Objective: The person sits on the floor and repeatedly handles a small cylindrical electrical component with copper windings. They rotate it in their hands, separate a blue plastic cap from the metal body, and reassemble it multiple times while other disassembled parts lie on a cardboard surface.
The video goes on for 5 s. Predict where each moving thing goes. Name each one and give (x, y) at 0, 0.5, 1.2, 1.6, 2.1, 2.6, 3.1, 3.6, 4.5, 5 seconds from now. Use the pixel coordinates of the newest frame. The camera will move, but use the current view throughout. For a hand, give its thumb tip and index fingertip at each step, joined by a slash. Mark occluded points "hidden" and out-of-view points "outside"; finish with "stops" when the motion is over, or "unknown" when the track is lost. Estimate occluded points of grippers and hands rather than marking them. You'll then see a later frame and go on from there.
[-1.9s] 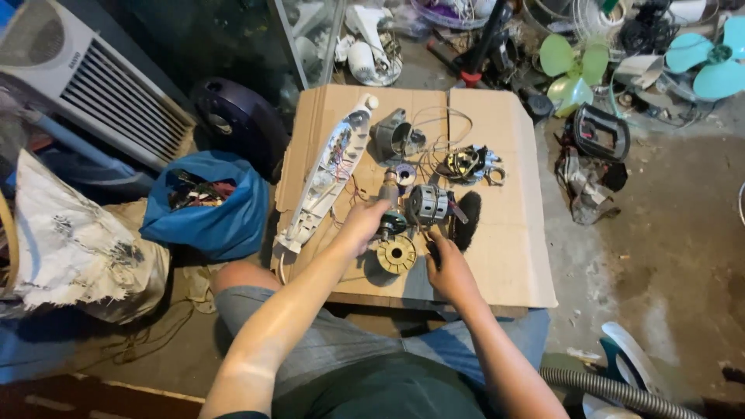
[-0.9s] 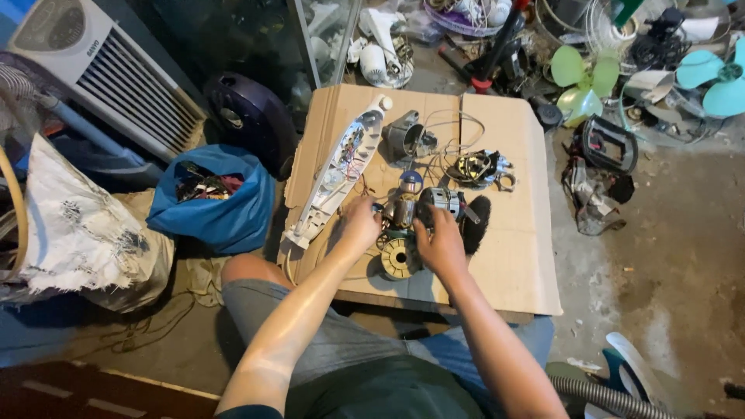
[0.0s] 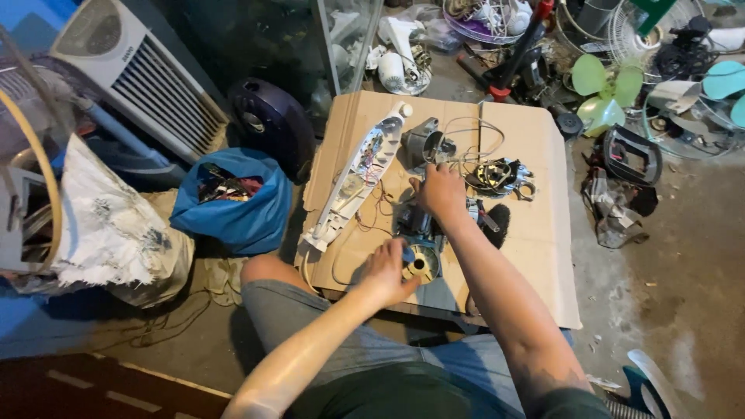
spool of copper wire: (427, 177) (424, 173) (440, 182) (443, 238) (434, 258) (446, 263) (436, 247) stops
left hand: (418, 281)/(403, 244) (418, 286)/(401, 243) (422, 283)/(404, 242) (417, 287)/(400, 239) (411, 278)/(410, 234) (439, 291)/(419, 239) (431, 267)/(405, 237) (432, 267)/(403, 238) (443, 273)/(411, 242) (435, 264)/(409, 240)
right hand: (413, 182)/(431, 174) (416, 186)/(425, 174) (444, 179)/(448, 174) (440, 240)/(437, 227) (432, 274)/(430, 235) (453, 276)/(449, 234) (466, 261)/(464, 237) (462, 256)/(465, 251) (466, 250)/(461, 247) (464, 254)/(468, 249)

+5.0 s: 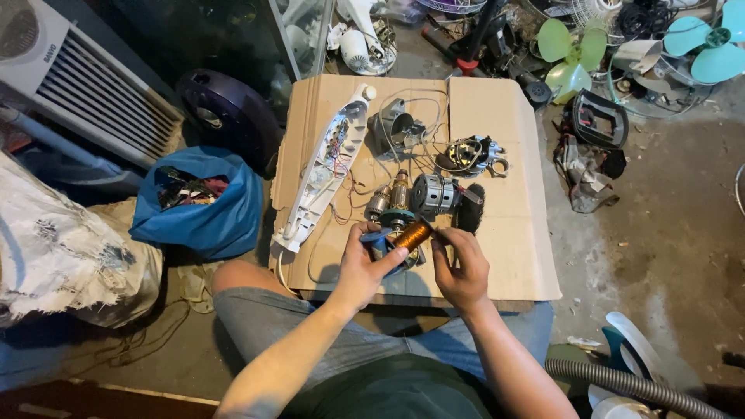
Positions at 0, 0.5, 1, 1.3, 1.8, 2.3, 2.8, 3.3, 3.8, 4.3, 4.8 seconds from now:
blue plastic spool: (378, 243) (385, 246) (382, 247) (385, 247) (381, 242) (388, 245) (378, 232) (386, 235) (393, 240) (402, 240) (401, 237)
spool of copper wire: (411, 236) (416, 238) (410, 239) (410, 246) (404, 243) (404, 258) (405, 257) (408, 250) (400, 256) stops
left hand: (409, 252)/(381, 229) (420, 262)/(385, 234) (409, 263)/(382, 231) (399, 267)/(388, 234) (392, 253)/(385, 232) (390, 257)/(386, 232) (384, 251)/(365, 210) (391, 250)/(380, 209) (404, 249)/(387, 217) (406, 245)/(398, 230) (401, 240)/(395, 226)
right hand: (436, 239)/(439, 234) (439, 235)/(439, 235) (444, 238)/(440, 243) (449, 242)/(446, 248) (458, 228)/(451, 231) (413, 236)/(406, 239) (425, 234)/(423, 222) (401, 268)/(419, 227) (424, 251)/(440, 240) (417, 254)/(434, 244) (412, 262)/(422, 260)

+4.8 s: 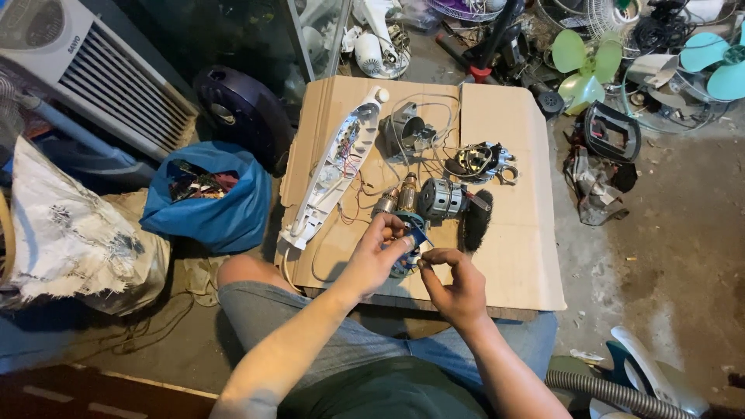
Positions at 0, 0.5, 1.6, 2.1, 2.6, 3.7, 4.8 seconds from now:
blue plastic spool: (410, 239) (407, 243) (411, 238) (409, 234) (400, 236) (420, 236) (426, 221)
left hand: (410, 242)/(404, 228) (406, 240)/(396, 224) (410, 243)/(399, 236) (402, 233)/(391, 231) (394, 231)/(382, 228) (417, 238)/(411, 227) (424, 237)/(415, 216)
right hand: (419, 264)/(431, 262) (438, 253)/(436, 252) (434, 252)/(429, 247) (420, 259)/(427, 261) (411, 248)/(407, 239) (430, 252)/(426, 245) (435, 236)/(435, 232)

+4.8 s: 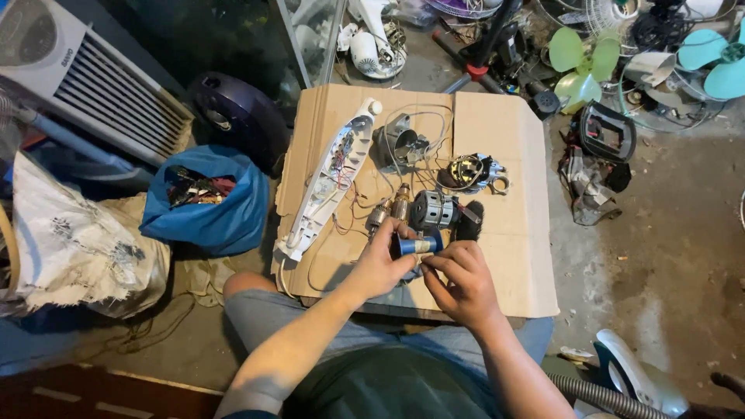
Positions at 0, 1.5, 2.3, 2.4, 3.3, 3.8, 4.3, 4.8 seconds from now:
left hand: (416, 259)/(407, 238) (418, 232)/(413, 237) (421, 263)/(416, 236) (420, 263)/(416, 235) (422, 253)/(411, 230) (425, 256)/(413, 239) (421, 257)/(408, 239) (418, 263)/(407, 244)
right hand: (424, 263)/(424, 260) (426, 251)/(431, 249) (429, 252)/(431, 253) (429, 253)/(432, 253) (425, 261)/(428, 258) (422, 261)/(421, 260) (440, 252)/(425, 251) (433, 250)/(434, 256)

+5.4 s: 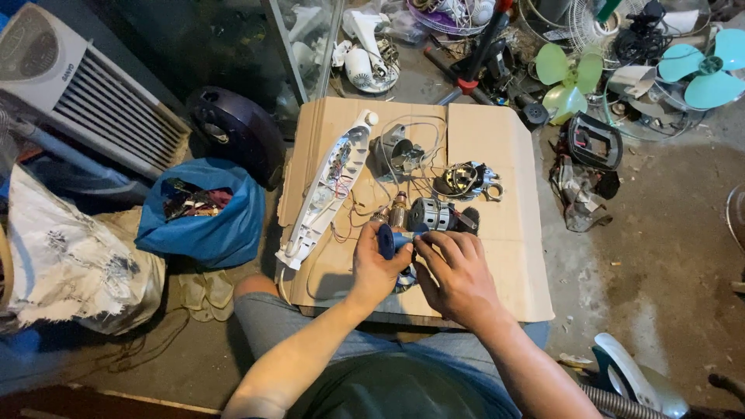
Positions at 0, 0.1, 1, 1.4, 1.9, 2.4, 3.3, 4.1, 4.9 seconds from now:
blue plastic spool: (399, 241) (400, 242) (405, 243) (407, 238) (406, 245) (413, 254) (418, 261) (421, 248) (425, 248)
left hand: (410, 249)/(392, 235) (409, 248)/(391, 235) (417, 250)/(406, 225) (417, 254)/(405, 221) (411, 255)/(402, 232) (413, 269)/(409, 242) (415, 267)/(410, 246) (425, 261)/(418, 215) (424, 255)/(420, 248)
right hand: (417, 260)/(413, 243) (415, 257)/(411, 240) (423, 247)/(421, 247) (422, 247)/(420, 246) (420, 252)/(421, 252) (425, 248)/(423, 249) (443, 235)/(431, 240) (452, 227)/(442, 231) (449, 226)/(440, 231)

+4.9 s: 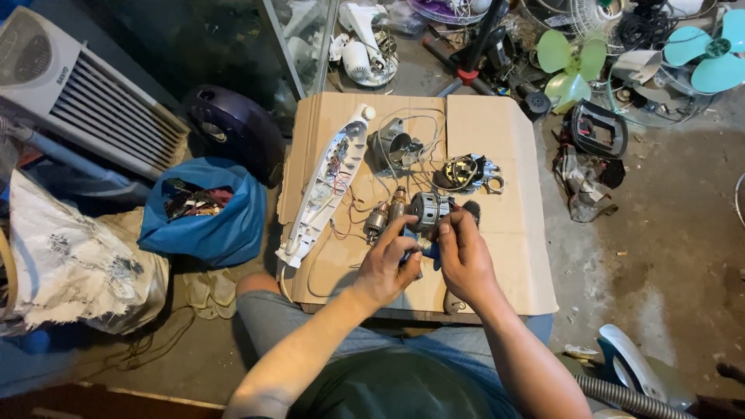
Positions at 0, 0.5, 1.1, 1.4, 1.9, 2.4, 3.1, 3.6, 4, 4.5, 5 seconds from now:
blue plastic spool: (423, 248) (418, 266) (402, 280) (399, 279) (394, 280) (395, 264) (431, 241) (419, 267) (419, 245) (404, 236) (394, 231)
spool of copper wire: (407, 267) (407, 267) (407, 267) (407, 267) (407, 267) (407, 267) (407, 267) (407, 267) (407, 267) (407, 267) (440, 290)
left hand: (421, 255)/(417, 248) (413, 274)/(405, 253) (402, 288)/(394, 266) (401, 287)/(391, 264) (390, 286)/(380, 266) (392, 270)/(378, 256) (424, 253)/(419, 230) (413, 277)/(406, 255) (416, 251)/(405, 236) (402, 237)/(392, 228) (392, 233)/(383, 222)
right hand: (446, 225)/(437, 230) (437, 242)/(428, 246) (434, 285)/(433, 285) (429, 299)/(425, 295) (436, 311)/(430, 304) (439, 301)/(434, 288) (435, 291)/(433, 291) (425, 248)/(428, 254) (433, 213)/(425, 223) (424, 257)/(425, 258) (434, 290)/(446, 273)

